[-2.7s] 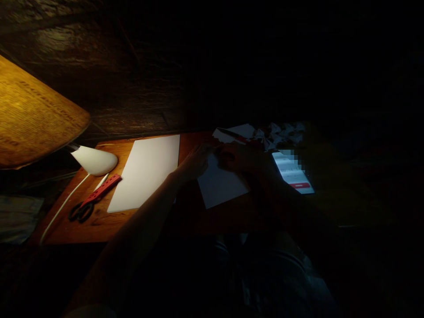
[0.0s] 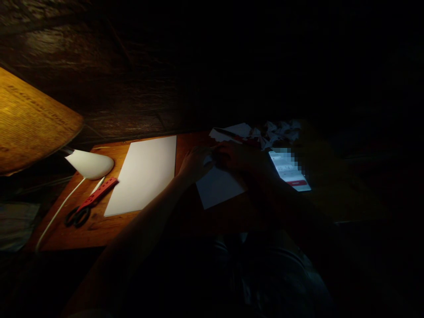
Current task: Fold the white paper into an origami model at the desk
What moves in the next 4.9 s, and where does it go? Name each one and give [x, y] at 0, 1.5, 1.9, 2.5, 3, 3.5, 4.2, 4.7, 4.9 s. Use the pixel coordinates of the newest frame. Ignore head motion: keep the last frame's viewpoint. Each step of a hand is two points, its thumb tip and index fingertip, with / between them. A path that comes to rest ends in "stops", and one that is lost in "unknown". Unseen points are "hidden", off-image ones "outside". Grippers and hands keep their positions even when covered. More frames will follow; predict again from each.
right hand: [218, 159]/[211, 155] [222, 147]/[219, 144] [220, 148]/[221, 144] [223, 148]/[221, 143] [226, 155]/[218, 140] [228, 158]/[218, 141] [231, 161]/[219, 144] unknown

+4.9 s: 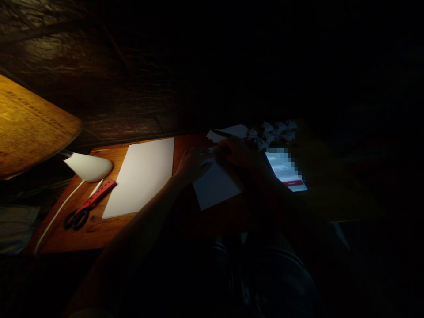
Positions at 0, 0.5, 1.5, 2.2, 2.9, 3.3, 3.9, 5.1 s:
left hand: [209, 164]/[215, 156] [210, 164]/[215, 155] [210, 164]/[213, 153] [210, 164]/[212, 155] [210, 164]/[212, 154] [210, 163]/[212, 155] [210, 163]/[215, 155] [210, 163]/[208, 150]
right hand: [223, 153]/[219, 149] [220, 151]/[219, 146] [221, 150]/[219, 145] [217, 148]/[221, 144] [217, 148]/[220, 145] [219, 150]/[218, 143] [222, 155]/[215, 138] [226, 162]/[216, 141]

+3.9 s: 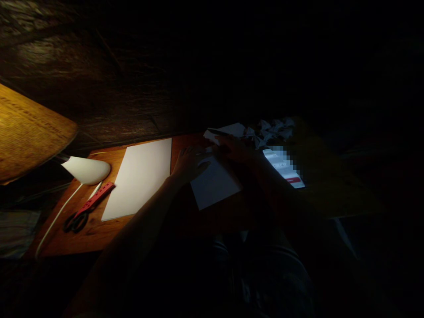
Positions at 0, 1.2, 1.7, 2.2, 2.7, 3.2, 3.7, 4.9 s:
right hand: [220, 155]/[213, 138] [224, 161]/[213, 141] [225, 160]/[213, 143] [226, 160]/[212, 142] [223, 150]/[215, 144] [214, 149]/[217, 143] [215, 148]/[214, 135] [216, 156]/[210, 135]

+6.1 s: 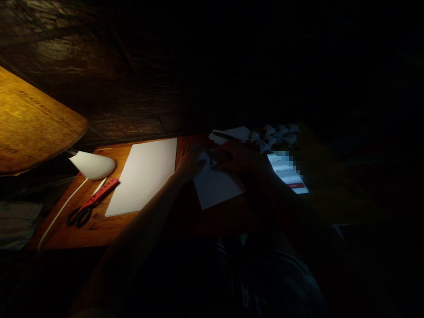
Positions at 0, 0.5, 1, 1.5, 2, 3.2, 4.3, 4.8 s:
folded white origami paper: [206, 159] [209, 154] [196, 138] [196, 141] [203, 148] [205, 159] [208, 161] [209, 161]
left hand: [203, 162]/[207, 151] [204, 160]/[203, 145] [200, 144]/[193, 138] [202, 147]/[200, 145] unknown
right hand: [217, 168]/[215, 151] [229, 145]/[227, 149] [216, 150]/[220, 151] [211, 153]/[215, 153] [211, 150]/[218, 153] [217, 159]/[210, 154] stops

